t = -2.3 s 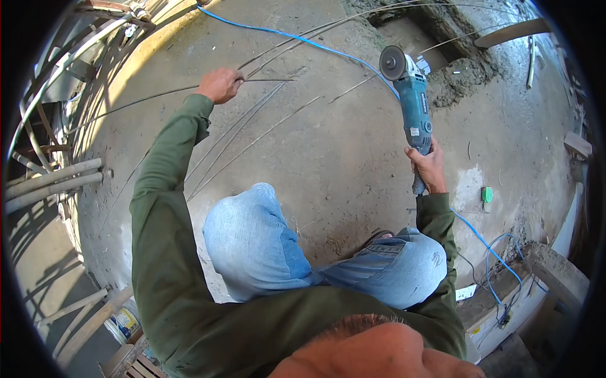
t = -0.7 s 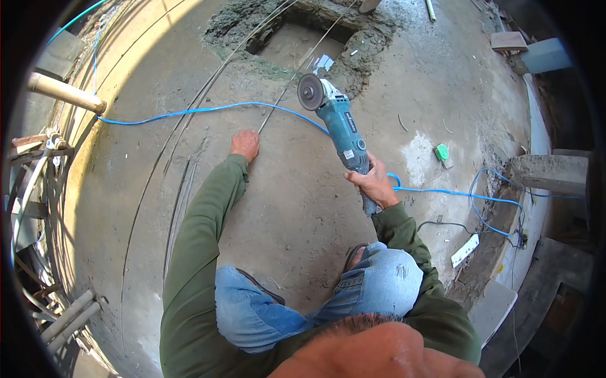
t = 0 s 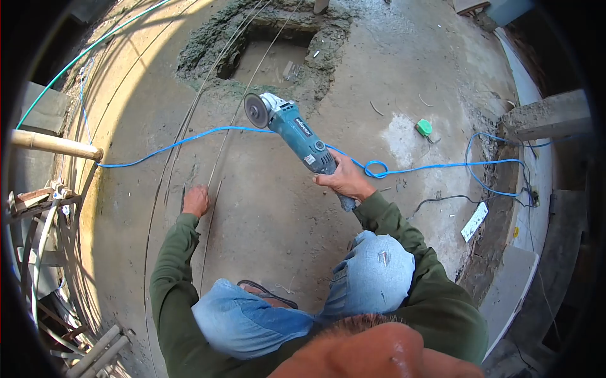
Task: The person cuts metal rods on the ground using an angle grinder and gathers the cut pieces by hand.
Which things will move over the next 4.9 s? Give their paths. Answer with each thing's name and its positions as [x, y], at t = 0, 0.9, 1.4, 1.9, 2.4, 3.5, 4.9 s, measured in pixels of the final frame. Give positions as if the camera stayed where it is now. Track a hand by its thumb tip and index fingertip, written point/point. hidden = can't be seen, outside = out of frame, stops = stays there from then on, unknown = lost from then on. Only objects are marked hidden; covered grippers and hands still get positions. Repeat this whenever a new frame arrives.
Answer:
teal angle grinder: [301, 140] [278, 153] [269, 164] [268, 168] [264, 174] [263, 178] [258, 176]
long thin metal rod: [237, 112] [237, 112] [237, 112] [224, 186] [222, 190] stops
left hand: [207, 194]/[204, 191] [205, 305]/[204, 304] [208, 314]/[205, 313] [204, 318]/[203, 318] [199, 313]/[207, 313] [199, 310]/[204, 308] [199, 307]/[203, 306]
right hand: [316, 181]/[313, 157] [298, 189]/[305, 177] [294, 196]/[302, 186] [293, 201]/[300, 188] [289, 203]/[294, 191] [285, 207]/[290, 192] [285, 204]/[288, 188]

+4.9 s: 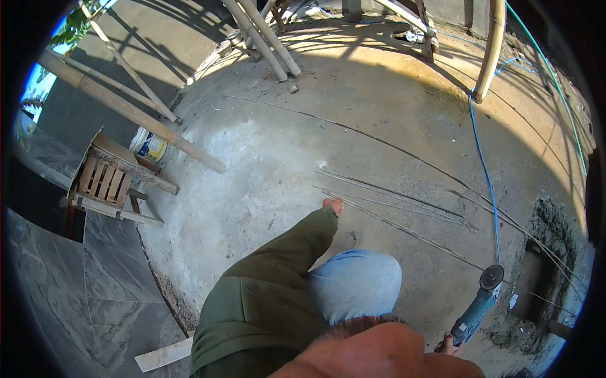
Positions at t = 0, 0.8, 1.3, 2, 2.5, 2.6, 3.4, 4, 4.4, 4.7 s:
teal angle grinder: [474, 312] [473, 312] [486, 307] [524, 240] [508, 236] [507, 241] [476, 297] [477, 319] [482, 325] [481, 324]
long thin metal rod: [454, 255] [455, 255] [460, 257] [472, 280] stops
left hand: [341, 197]/[342, 203] [342, 198]/[342, 202] [341, 197]/[337, 206] [469, 324]/[474, 284] [423, 371]/[441, 346] [415, 355]/[429, 332] [416, 338]/[421, 313] [426, 339]/[432, 312] [429, 342]/[435, 315] [431, 342]/[435, 312]
right hand: [450, 332]/[457, 332] [448, 333]/[456, 330] [463, 328]/[466, 329] [500, 271]/[503, 269] [492, 268]/[499, 260] [489, 276]/[496, 267] [447, 344]/[448, 340] [450, 353]/[457, 344] stops

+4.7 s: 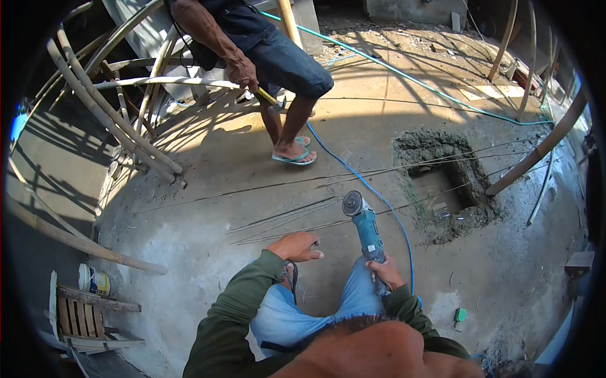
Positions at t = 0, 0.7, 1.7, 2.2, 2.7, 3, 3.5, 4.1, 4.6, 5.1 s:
left hand: [321, 258]/[314, 245] [323, 256]/[317, 245] [324, 256]/[317, 244] [323, 255]/[317, 242] [324, 257]/[319, 244] [326, 259]/[320, 247] [330, 257]/[320, 250] [328, 250]/[317, 243] [321, 245]/[312, 237] [317, 246]/[308, 236]

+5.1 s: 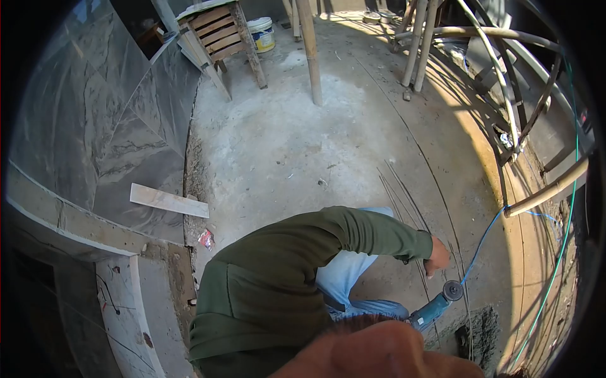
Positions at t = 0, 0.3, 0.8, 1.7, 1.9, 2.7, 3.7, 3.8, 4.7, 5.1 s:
teal angle grinder: [431, 310] [430, 313] [430, 316] [431, 322] [431, 322] [426, 340] [423, 322] [422, 322] stops
short thin metal rod: [398, 212] [398, 212] [398, 212] [398, 212] [398, 212] [398, 212] [396, 231] stops
long thin metal rod: [423, 282] [423, 282] [423, 282] [423, 282] [423, 282] [423, 282] [432, 293] stops
left hand: [425, 278]/[430, 265] [426, 278]/[430, 266] [423, 282]/[431, 271] [421, 285]/[429, 274] [421, 284]/[429, 272] [409, 247]/[409, 242] [407, 252]/[412, 251] [407, 251]/[412, 250] stops
right hand: [409, 317]/[409, 319] [408, 321]/[409, 323] [409, 325]/[410, 326] [408, 328]/[409, 327] [407, 328]/[409, 327] [404, 346]/[406, 348] [404, 328]/[406, 331] [402, 328]/[404, 331] stops

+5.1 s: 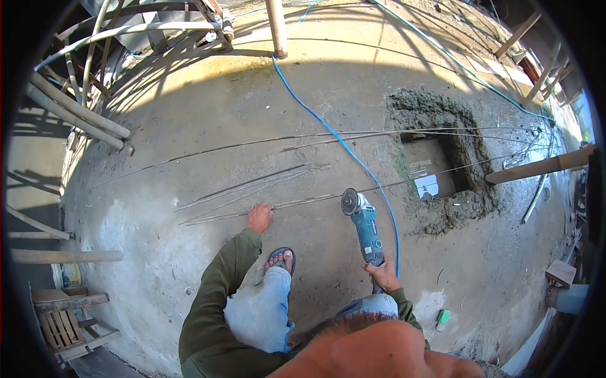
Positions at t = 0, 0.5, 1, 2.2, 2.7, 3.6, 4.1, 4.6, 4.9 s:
teal angle grinder: [365, 232] [364, 231] [364, 231] [357, 220] stops
long thin metal rod: [338, 196] [337, 195] [337, 195] [351, 188] stops
right hand: [365, 266]/[371, 257] [363, 266]/[369, 257] [363, 264]/[368, 254] [360, 248]/[368, 235] stops

